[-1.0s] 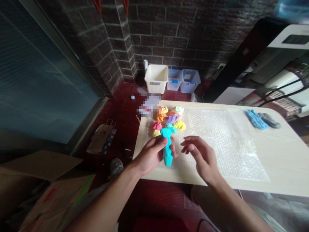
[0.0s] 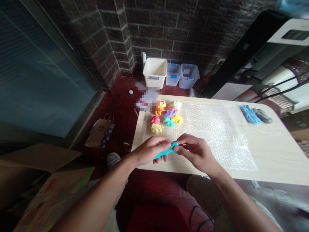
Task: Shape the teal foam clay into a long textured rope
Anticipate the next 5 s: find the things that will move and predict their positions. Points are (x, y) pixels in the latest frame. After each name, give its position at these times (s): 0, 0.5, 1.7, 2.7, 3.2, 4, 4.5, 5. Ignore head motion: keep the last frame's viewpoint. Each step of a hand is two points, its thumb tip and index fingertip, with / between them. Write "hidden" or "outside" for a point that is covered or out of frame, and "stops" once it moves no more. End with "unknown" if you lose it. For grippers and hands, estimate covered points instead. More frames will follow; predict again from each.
teal foam clay piece: (167, 151) (170, 158) (169, 143) (169, 160) (177, 182) (175, 159) (171, 160) (178, 144)
left hand: (173, 143)/(170, 151) (175, 153)/(175, 159) (174, 139)/(174, 140) (175, 148)/(175, 141) (174, 158)/(173, 155) (176, 154)/(175, 144) (178, 151)/(175, 149) (176, 140)/(172, 145)
right hand: (175, 150)/(171, 147) (176, 156)/(171, 150) (177, 147)/(176, 136) (176, 149)/(174, 147) (180, 158)/(178, 157) (177, 152)/(176, 151) (176, 154)/(175, 150) (174, 149)/(172, 143)

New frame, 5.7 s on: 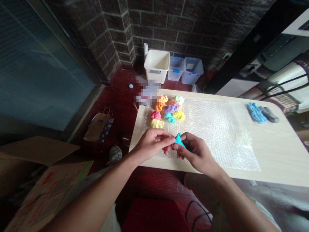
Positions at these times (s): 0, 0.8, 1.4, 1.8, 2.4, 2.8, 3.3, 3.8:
teal foam clay piece: (180, 142) (178, 147) (177, 142) (177, 143) (176, 144) (172, 141) (168, 147) (162, 152)
left hand: (179, 141)/(175, 143) (178, 143)/(176, 142) (174, 135)/(174, 136) (176, 138)/(174, 137) (176, 135)/(175, 136) (176, 140)/(171, 145) (177, 140)/(172, 145) (174, 141)/(172, 147)
right hand: (174, 148)/(177, 147) (176, 143)/(175, 142) (176, 140)/(174, 141) (175, 140)/(176, 141) (177, 140)/(177, 138) (177, 144)/(175, 140) (178, 145)/(175, 139) (174, 150)/(169, 142)

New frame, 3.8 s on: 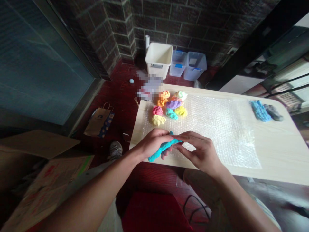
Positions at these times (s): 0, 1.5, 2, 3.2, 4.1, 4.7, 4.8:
teal foam clay piece: (164, 148) (167, 145) (173, 141) (168, 142) stops
left hand: (176, 137)/(174, 143) (174, 135)/(171, 141) (177, 134)/(173, 141) (175, 131)/(172, 136) (176, 135)/(172, 141) stops
right hand: (176, 147)/(171, 139) (174, 145)/(174, 132) (176, 142)/(175, 138) (184, 135)/(180, 130) (180, 142)/(178, 140) (181, 141)/(181, 137) (181, 141)/(181, 138)

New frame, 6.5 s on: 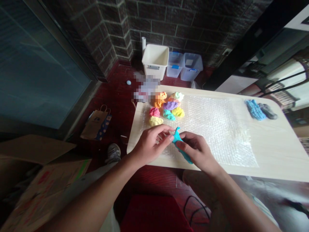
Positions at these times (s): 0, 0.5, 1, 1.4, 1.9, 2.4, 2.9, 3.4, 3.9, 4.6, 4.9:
teal foam clay piece: (179, 143) (182, 149) (182, 147) (181, 149) (179, 141) (179, 139) (181, 147) (176, 144) stops
left hand: (175, 137)/(175, 133) (175, 145)/(177, 139) (176, 142)/(175, 140) (176, 140)/(176, 136) (177, 139)/(175, 141) (176, 138)/(175, 140) (174, 135)/(173, 135) (170, 131)/(170, 128) (166, 129)/(168, 127) (166, 130)/(170, 131) (168, 129)/(168, 121)

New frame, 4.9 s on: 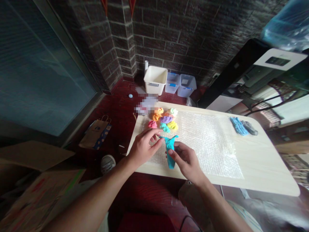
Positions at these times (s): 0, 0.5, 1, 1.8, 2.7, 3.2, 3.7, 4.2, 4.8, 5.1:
teal foam clay piece: (170, 151) (173, 145) (171, 140) (173, 144) (166, 140) (165, 144) (167, 145) (166, 147) (168, 142) (168, 138)
left hand: (163, 139)/(163, 133) (174, 150)/(174, 144) (171, 150)/(170, 143) (172, 153)/(170, 152) (169, 148)/(164, 145) (170, 147)/(168, 150) (168, 149)/(170, 150) (168, 152)/(165, 153) (167, 140)/(169, 144) (167, 141)/(169, 135)
right hand: (169, 150)/(167, 150) (175, 144)/(174, 143) (171, 146)/(168, 142) (175, 141)/(173, 149) (174, 142)/(172, 140) (173, 145)/(171, 142) (168, 150)/(167, 144) (173, 143)/(174, 143) (173, 142)/(173, 138) (179, 137)/(178, 130)

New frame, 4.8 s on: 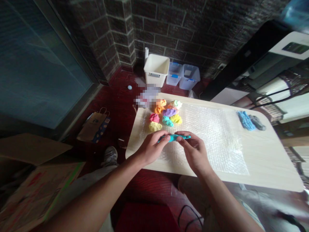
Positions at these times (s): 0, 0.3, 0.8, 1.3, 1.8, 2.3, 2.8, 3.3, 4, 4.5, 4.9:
teal foam clay piece: (173, 137) (173, 133) (178, 134) (173, 148) (180, 127) (174, 128) (174, 137) (167, 137) (160, 131) (159, 129) (166, 131)
left hand: (171, 136)/(173, 139) (172, 136)/(174, 129) (177, 143)/(175, 135) (180, 149)/(176, 147) (185, 123)/(184, 118) (178, 125)/(177, 129) (180, 135)/(177, 136) (168, 122)/(173, 126) (176, 126)/(170, 123) (178, 121)/(170, 133) (181, 127)/(175, 138)
right hand: (178, 138)/(178, 133) (185, 132)/(184, 124) (183, 136)/(184, 128) (196, 140)/(190, 130) (203, 120)/(195, 116) (175, 122)/(174, 117) (177, 132)/(177, 125) (176, 141)/(169, 130) (178, 135)/(174, 128) (178, 135)/(171, 131) (177, 134)/(170, 135)

